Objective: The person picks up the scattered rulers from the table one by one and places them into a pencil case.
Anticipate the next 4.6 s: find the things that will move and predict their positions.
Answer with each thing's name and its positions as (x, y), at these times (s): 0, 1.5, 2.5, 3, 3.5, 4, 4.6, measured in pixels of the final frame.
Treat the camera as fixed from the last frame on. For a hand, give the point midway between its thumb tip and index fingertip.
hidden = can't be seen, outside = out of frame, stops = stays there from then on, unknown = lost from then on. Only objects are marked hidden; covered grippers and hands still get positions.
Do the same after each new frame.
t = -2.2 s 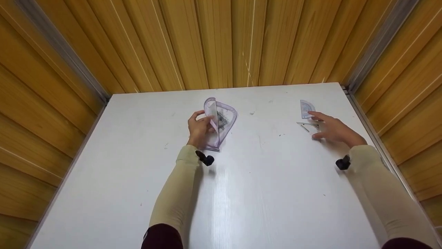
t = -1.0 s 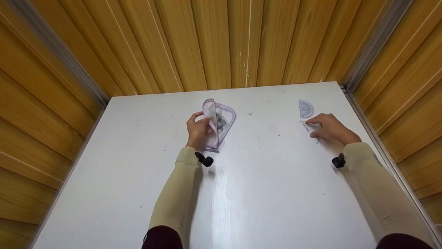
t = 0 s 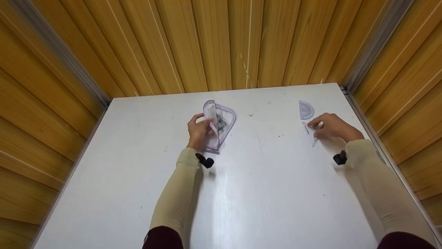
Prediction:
clear triangle ruler: (312, 130) (304, 123) (293, 114) (291, 113) (286, 112) (273, 107) (259, 107)
right hand: (315, 132) (309, 120) (297, 111) (295, 110) (290, 108) (277, 105) (262, 105)

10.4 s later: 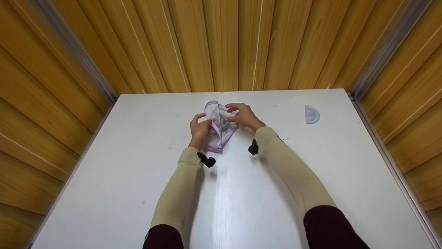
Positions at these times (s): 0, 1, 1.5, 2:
right hand: (230, 115) (238, 112) (249, 108) (262, 103)

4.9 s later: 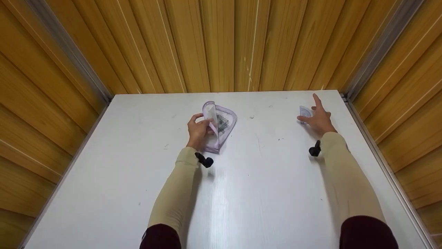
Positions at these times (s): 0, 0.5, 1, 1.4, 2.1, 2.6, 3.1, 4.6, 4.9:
right hand: (310, 107) (309, 111) (308, 114) stops

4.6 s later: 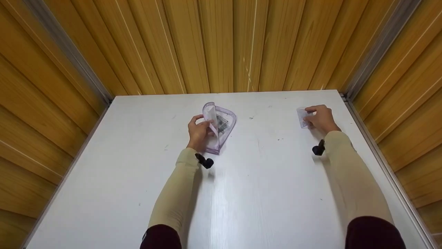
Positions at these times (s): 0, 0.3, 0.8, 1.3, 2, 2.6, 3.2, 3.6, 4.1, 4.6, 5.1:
clear semicircular protractor: (304, 118) (304, 116) (303, 114) (301, 112) (296, 111) (292, 111) (286, 111) (281, 110) (277, 110) (270, 111) (261, 112)
right hand: (308, 117) (308, 115) (307, 112) (305, 109) (300, 106) (297, 105) (290, 105) (286, 104) (281, 104) (274, 105) (265, 107)

